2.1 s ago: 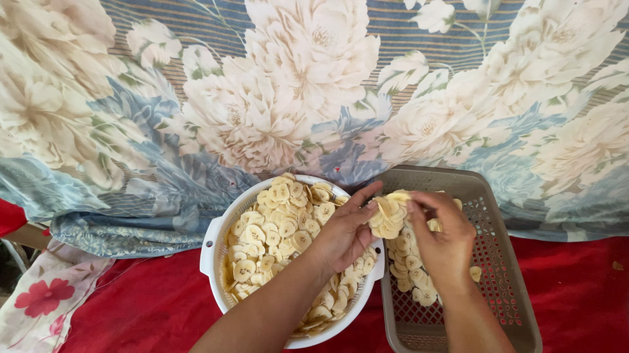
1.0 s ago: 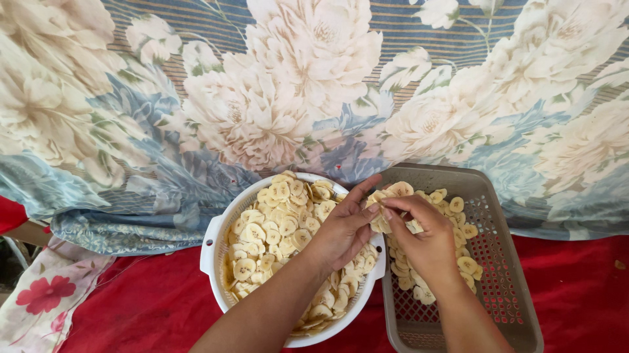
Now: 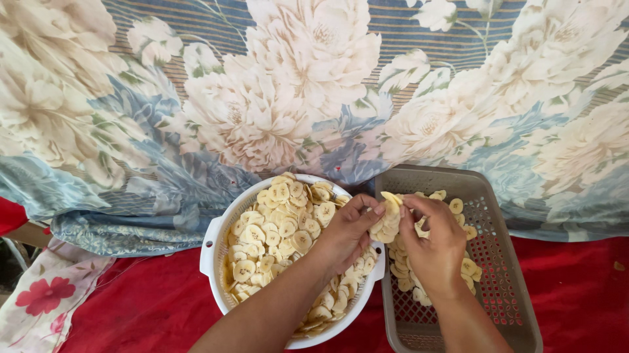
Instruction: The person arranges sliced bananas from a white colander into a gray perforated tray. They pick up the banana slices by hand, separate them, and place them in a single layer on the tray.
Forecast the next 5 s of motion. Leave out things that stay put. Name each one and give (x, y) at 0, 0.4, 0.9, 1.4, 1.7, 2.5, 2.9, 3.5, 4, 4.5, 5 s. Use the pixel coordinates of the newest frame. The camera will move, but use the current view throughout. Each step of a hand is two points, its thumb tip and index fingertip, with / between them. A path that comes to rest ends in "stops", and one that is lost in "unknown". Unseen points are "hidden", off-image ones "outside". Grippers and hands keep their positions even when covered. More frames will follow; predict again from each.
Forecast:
bunch of banana slices: (386, 218) (387, 218) (391, 221) (385, 210) (379, 213) (379, 203) (382, 210) (378, 209) (378, 208) (373, 203) (370, 200)
banana slice: hidden hidden hidden hidden hidden hidden hidden (435, 200) (450, 205) (447, 199) (451, 205)
left hand: (380, 206)/(382, 209) (379, 206)/(384, 211) (383, 210)/(392, 210) (378, 215)/(376, 183) (382, 218)/(381, 186) (375, 208)/(374, 182) (379, 208)/(381, 189) (377, 207)/(382, 189) (377, 207)/(382, 190) (362, 194)/(371, 183) (359, 196)/(367, 181)
right hand: (403, 211)/(410, 197) (403, 212)/(409, 196) (400, 213)/(405, 190) (446, 196)/(448, 192) (390, 219)/(391, 195) (445, 200)/(446, 188) (415, 207)/(417, 190) (446, 200)/(445, 190) (460, 204)/(456, 178) (456, 198)/(451, 177) (462, 202)/(455, 190)

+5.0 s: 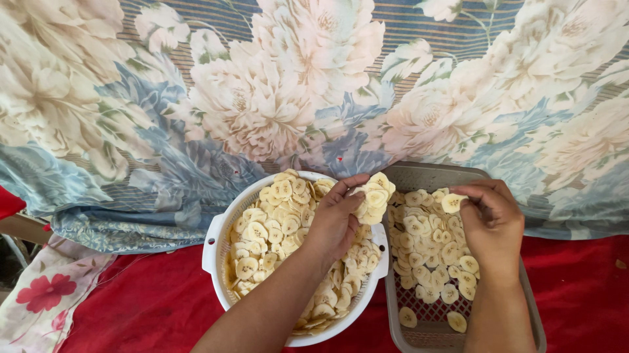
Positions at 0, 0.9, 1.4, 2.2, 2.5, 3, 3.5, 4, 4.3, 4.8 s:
bunch of banana slices: (372, 198) (381, 210) (383, 211) (379, 203) stops
left hand: (361, 194)/(369, 179) (382, 216)/(382, 188) (383, 215)/(383, 186) (363, 196)/(377, 178) (365, 195)/(378, 178) (357, 195)/(370, 175) (374, 210)/(368, 175) (378, 209)/(371, 177) stops
right hand: (464, 200)/(457, 188) (396, 216)/(391, 197) (410, 204)/(405, 189) (377, 225)/(377, 204) (375, 227)/(373, 207) (444, 197)/(434, 197) (382, 219)/(385, 202) (388, 215)/(387, 205) (391, 211)/(389, 202) (420, 197)/(419, 190)

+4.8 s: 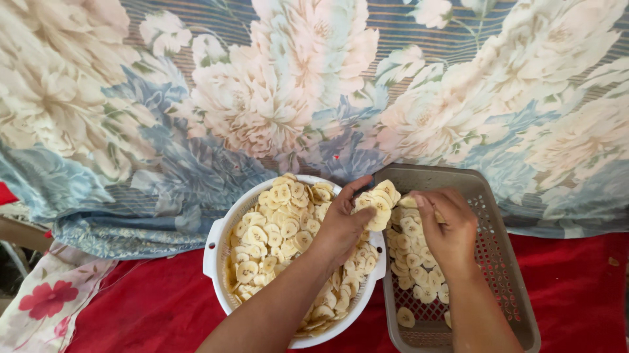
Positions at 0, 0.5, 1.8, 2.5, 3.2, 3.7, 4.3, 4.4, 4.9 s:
left hand: (375, 210)/(373, 180) (379, 217)/(375, 178) (382, 213)/(374, 179) (381, 211)/(378, 185) (382, 217)/(382, 186) (384, 221)/(386, 185) (381, 211)/(382, 183) stops
right hand: (419, 198)/(418, 191) (386, 222)/(386, 200) (394, 215)/(389, 193) (408, 209)/(404, 191) (389, 217)/(392, 194) (392, 218)/(402, 201) (397, 227)/(404, 219) (405, 224)/(410, 218) (403, 208)/(408, 185)

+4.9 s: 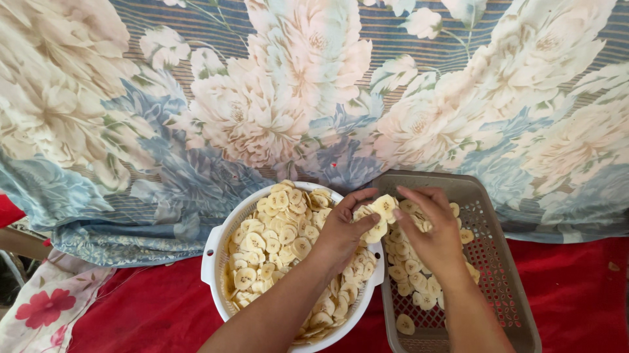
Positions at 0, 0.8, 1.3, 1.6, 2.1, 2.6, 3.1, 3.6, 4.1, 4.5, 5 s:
bunch of banana slices: (375, 217) (373, 215) (360, 198) (363, 199) (372, 208) (373, 211) (374, 213) (370, 207) (376, 220) stops
left hand: (378, 217)/(378, 194) (372, 211)/(374, 190) (355, 198)/(356, 177) (356, 204)/(356, 175) (370, 216)/(371, 184) (371, 219)/(377, 186) (372, 218)/(382, 193) (366, 214)/(375, 189) (373, 226)/(384, 197) (370, 221)/(379, 193) (373, 223)/(376, 193)
right hand: (396, 214)/(400, 192) (425, 203)/(432, 194) (393, 218)/(387, 214) (384, 223)/(381, 210) (391, 211)/(395, 190) (389, 216)/(393, 200) (391, 217)/(389, 206) (436, 205)/(435, 199) (389, 229)/(377, 213) (424, 205)/(420, 188) (383, 218)/(384, 202)

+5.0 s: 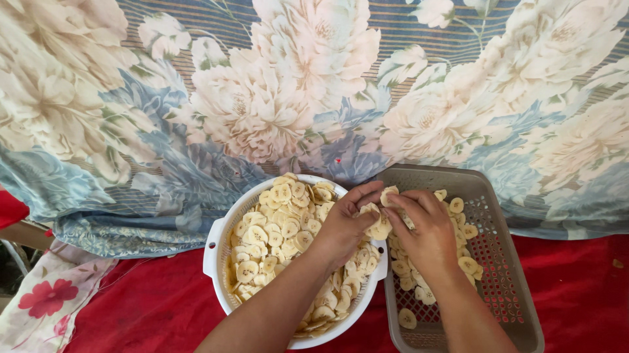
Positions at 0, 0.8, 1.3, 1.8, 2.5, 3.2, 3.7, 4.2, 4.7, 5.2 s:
bunch of banana slices: (378, 214) (376, 216) (377, 219) (377, 218) (379, 225) (366, 211) (370, 225) (367, 218) (376, 230) (377, 230)
left hand: (378, 217)/(381, 186) (375, 209)/(378, 189) (378, 211)/(381, 193) (375, 202)/(387, 195) (383, 208)/(392, 199) (363, 195)/(372, 193) (375, 202)/(381, 204) (369, 199)/(380, 192) (382, 212)/(389, 196) (386, 210)/(389, 198)
right hand: (388, 212)/(390, 196) (428, 203)/(433, 198) (406, 207)/(403, 202) (395, 211)/(393, 198) (392, 218)/(396, 205) (378, 229)/(377, 216) (393, 221)/(389, 210) (468, 190)/(476, 174) (387, 202)/(395, 194) (395, 202)/(395, 194)

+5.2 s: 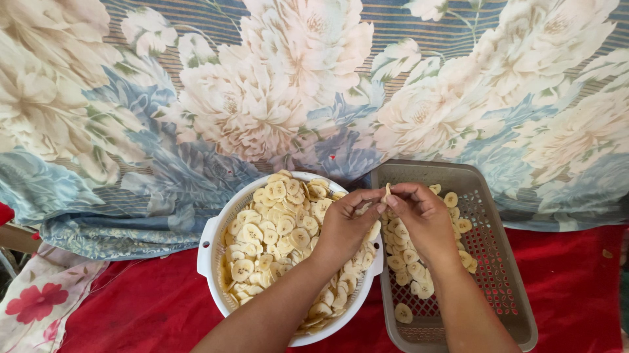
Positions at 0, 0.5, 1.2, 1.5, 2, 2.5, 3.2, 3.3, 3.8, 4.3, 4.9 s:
bunch of banana slices: (374, 227) (363, 221) (366, 228) (359, 215) (374, 215) (379, 214) (373, 202) (374, 205) (368, 199) (359, 191) (367, 197)
left hand: (383, 207)/(385, 195) (369, 195)/(373, 189) (379, 206)/(385, 200) (353, 195)/(362, 186) (366, 218)/(368, 180) (371, 220)/(373, 177) (368, 200)/(368, 171) (370, 202)/(371, 173) (366, 199)/(360, 171) (356, 196)/(348, 163) (365, 199)/(364, 170)
right hand: (391, 199)/(391, 191) (409, 194)/(406, 186) (399, 209)/(394, 193) (430, 199)/(428, 196) (380, 225)/(374, 212) (417, 197)/(410, 188) (394, 206)/(394, 194) (385, 207)/(387, 194) (405, 193)/(409, 184) (373, 222)/(366, 202) (440, 184)/(432, 183)

